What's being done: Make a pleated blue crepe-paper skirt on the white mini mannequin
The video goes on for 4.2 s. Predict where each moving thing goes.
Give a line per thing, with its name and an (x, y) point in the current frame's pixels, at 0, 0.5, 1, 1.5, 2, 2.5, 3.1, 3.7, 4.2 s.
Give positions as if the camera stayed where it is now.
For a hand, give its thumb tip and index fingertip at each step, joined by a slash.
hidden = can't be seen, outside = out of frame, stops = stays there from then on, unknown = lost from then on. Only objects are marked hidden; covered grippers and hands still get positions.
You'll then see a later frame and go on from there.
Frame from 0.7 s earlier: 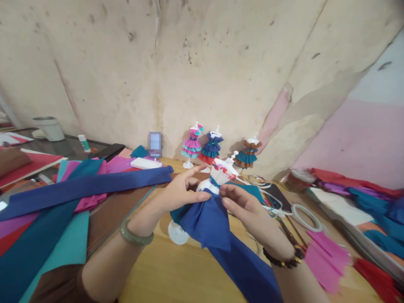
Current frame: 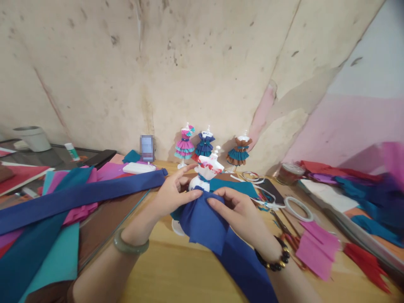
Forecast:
left hand: (204, 193)/(199, 166) (204, 193)/(206, 184) (204, 192)/(205, 184) (203, 192)/(205, 178) (206, 197)/(207, 180) (204, 194)/(204, 179) (200, 194)/(202, 181) (202, 192)/(204, 180) (205, 193)/(209, 184)
right hand: (209, 200)/(211, 205) (211, 197)/(208, 202) (210, 200)/(208, 202) (210, 201)/(209, 201) (210, 199)/(210, 202) (209, 205)/(207, 204) (203, 213)/(199, 203) (213, 200)/(208, 203) (210, 201)/(208, 205)

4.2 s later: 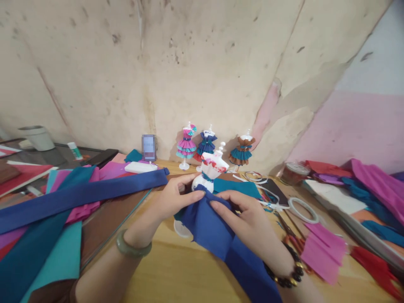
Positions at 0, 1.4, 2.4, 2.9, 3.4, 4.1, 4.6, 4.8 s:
left hand: (207, 194)/(211, 184) (212, 198)/(211, 174) (200, 185)/(201, 183) (199, 184)/(198, 185) (205, 193)/(209, 183) (205, 199)/(209, 180) stops
right hand: (212, 202)/(210, 206) (215, 197)/(218, 203) (214, 214)/(201, 206) (192, 224)/(184, 223) (205, 198)/(208, 200) (210, 200)/(208, 204) (209, 196)/(208, 197) (208, 196)/(210, 198)

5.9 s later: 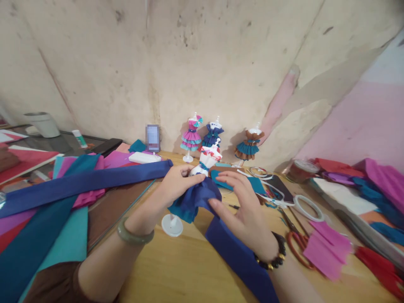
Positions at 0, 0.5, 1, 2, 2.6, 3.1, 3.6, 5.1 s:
left hand: (207, 176)/(203, 177) (204, 174)/(200, 179) (206, 175)/(202, 180) (201, 170)/(198, 176) (204, 175)/(201, 180) (196, 168)/(195, 171) (198, 165)/(197, 172) (207, 173)/(206, 171)
right hand: (212, 199)/(215, 181) (203, 214)/(194, 214) (195, 215)/(190, 219) (195, 208)/(193, 200) (194, 212)/(189, 207) (198, 206)/(203, 187) (208, 205)/(195, 198) (202, 203)/(198, 194)

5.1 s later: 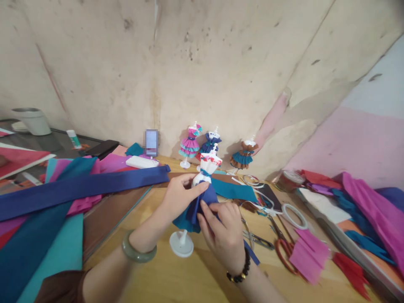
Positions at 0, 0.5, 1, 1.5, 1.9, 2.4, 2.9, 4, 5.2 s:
left hand: (209, 184)/(206, 181) (206, 187)/(205, 182) (211, 199)/(206, 168) (213, 202)/(212, 181) (208, 198)/(208, 177) (201, 192)/(193, 157) (200, 194)/(197, 159) (212, 200)/(206, 165) (215, 201)/(210, 167)
right hand: (203, 213)/(200, 204) (219, 213)/(214, 205) (211, 205)/(210, 195) (214, 202)/(213, 194) (212, 203)/(214, 188) (213, 212)/(211, 207) (214, 206)/(212, 211) (216, 208)/(213, 207) (218, 204)/(218, 212)

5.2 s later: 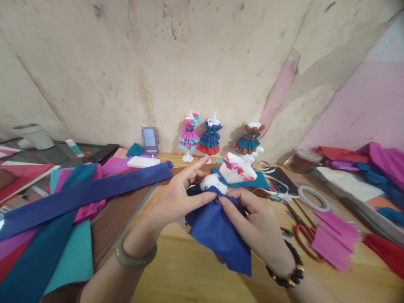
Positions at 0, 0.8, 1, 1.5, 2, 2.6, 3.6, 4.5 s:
left hand: (217, 195)/(209, 157) (212, 183)/(201, 160) (208, 179)/(196, 160) (206, 180)/(197, 161) (206, 180)/(198, 159) (210, 198)/(206, 161) (213, 197)/(205, 155) (219, 208)/(213, 162)
right hand: (222, 197)/(223, 206) (220, 203)/(223, 188) (212, 225)/(203, 214) (208, 232)/(197, 231) (198, 238)/(190, 229) (210, 211)/(220, 210) (213, 203)/(224, 205) (218, 199)/(232, 204)

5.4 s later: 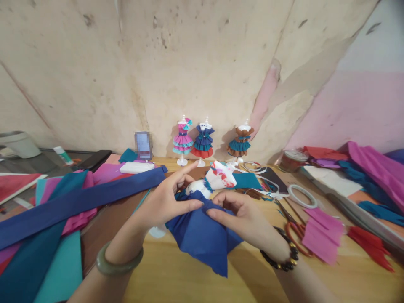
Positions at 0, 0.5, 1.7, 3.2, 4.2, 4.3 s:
left hand: (204, 203)/(199, 163) (203, 200)/(200, 162) (204, 199)/(200, 163) (198, 184)/(187, 165) (201, 184)/(187, 161) (203, 186)/(189, 161)
right hand: (208, 210)/(215, 214) (209, 211)/(207, 213) (211, 202)/(213, 206) (199, 237)/(188, 237) (198, 219)/(204, 206) (202, 215)/(207, 207)

